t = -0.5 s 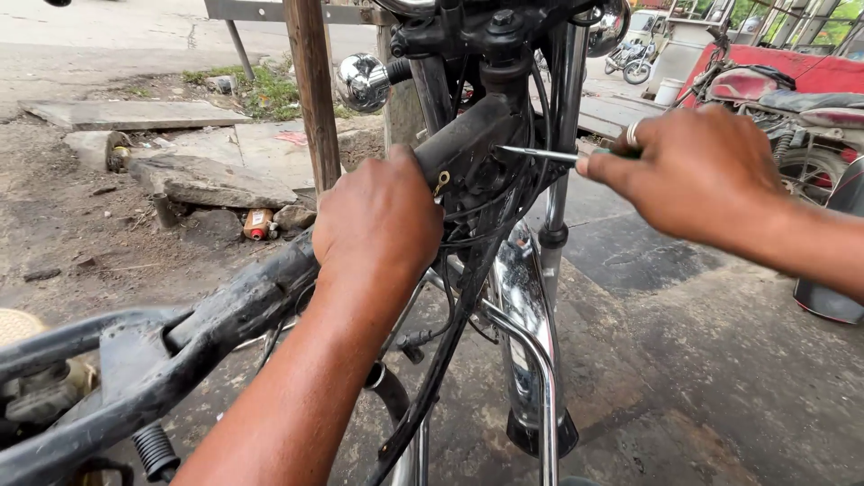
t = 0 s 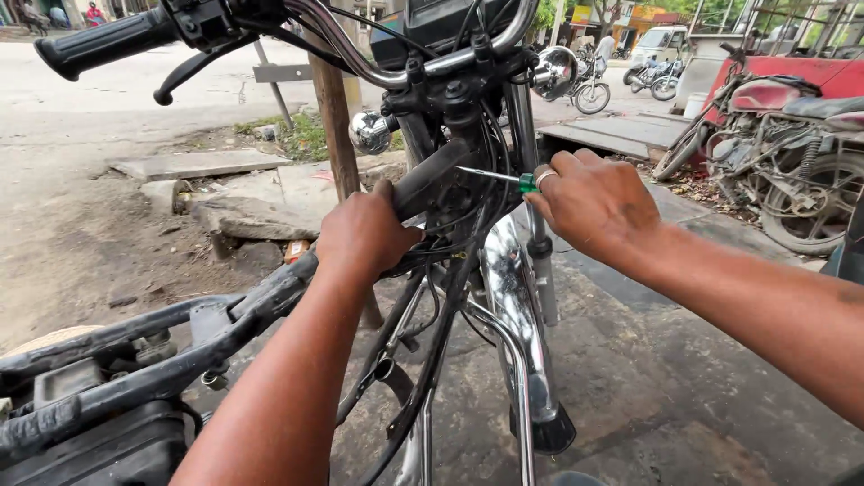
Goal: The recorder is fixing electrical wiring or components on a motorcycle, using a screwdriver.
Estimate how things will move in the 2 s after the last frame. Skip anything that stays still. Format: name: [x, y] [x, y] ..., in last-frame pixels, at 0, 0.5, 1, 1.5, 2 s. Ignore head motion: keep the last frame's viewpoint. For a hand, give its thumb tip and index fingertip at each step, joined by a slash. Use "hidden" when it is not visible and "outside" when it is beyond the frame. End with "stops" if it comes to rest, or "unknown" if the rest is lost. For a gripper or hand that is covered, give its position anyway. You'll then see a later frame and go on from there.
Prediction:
right hand: [526, 203]/[550, 199] [537, 212]/[558, 202] [537, 215]/[559, 207] [527, 209]/[550, 185] [530, 203]/[578, 212]

